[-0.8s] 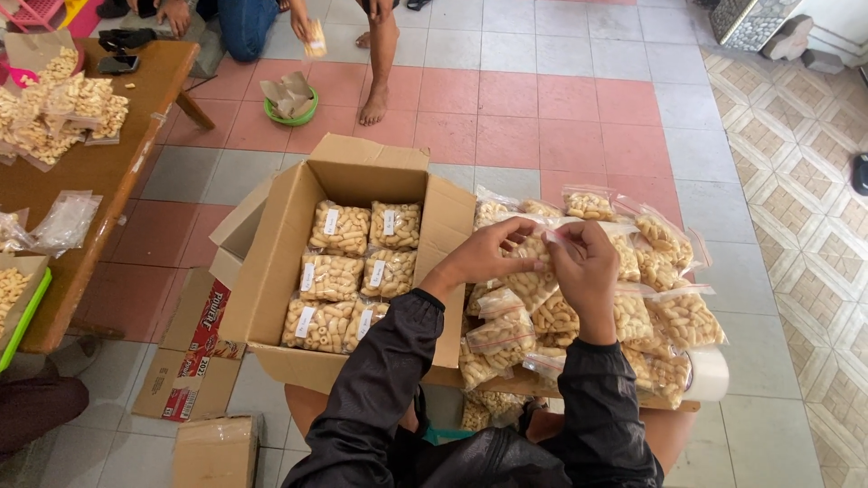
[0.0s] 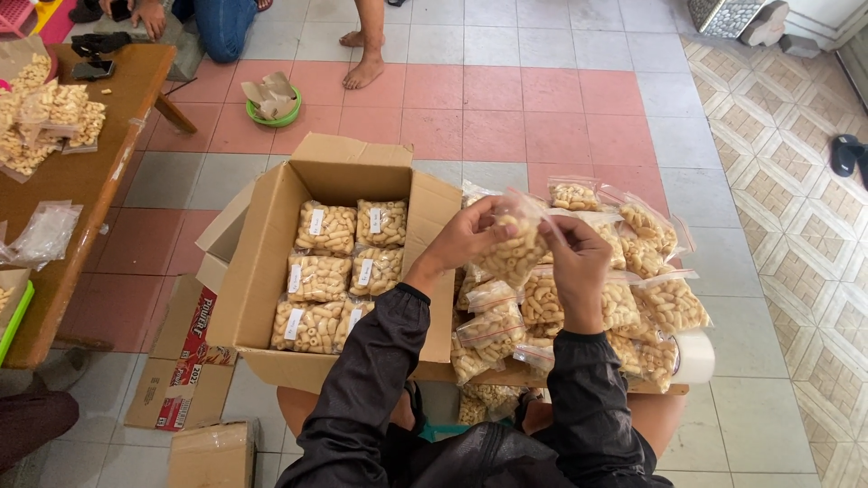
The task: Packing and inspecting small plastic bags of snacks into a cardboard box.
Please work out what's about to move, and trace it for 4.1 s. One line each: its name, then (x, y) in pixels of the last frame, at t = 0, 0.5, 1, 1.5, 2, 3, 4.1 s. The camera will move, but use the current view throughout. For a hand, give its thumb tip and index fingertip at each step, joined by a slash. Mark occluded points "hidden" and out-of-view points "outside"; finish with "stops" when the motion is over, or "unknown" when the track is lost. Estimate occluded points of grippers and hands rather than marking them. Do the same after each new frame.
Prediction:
left hand: (514, 237)/(518, 211) (501, 219)/(510, 212) (495, 208)/(507, 209) (498, 209)/(509, 212) (499, 213)/(511, 213) (514, 238)/(519, 219) (508, 212)/(521, 226)

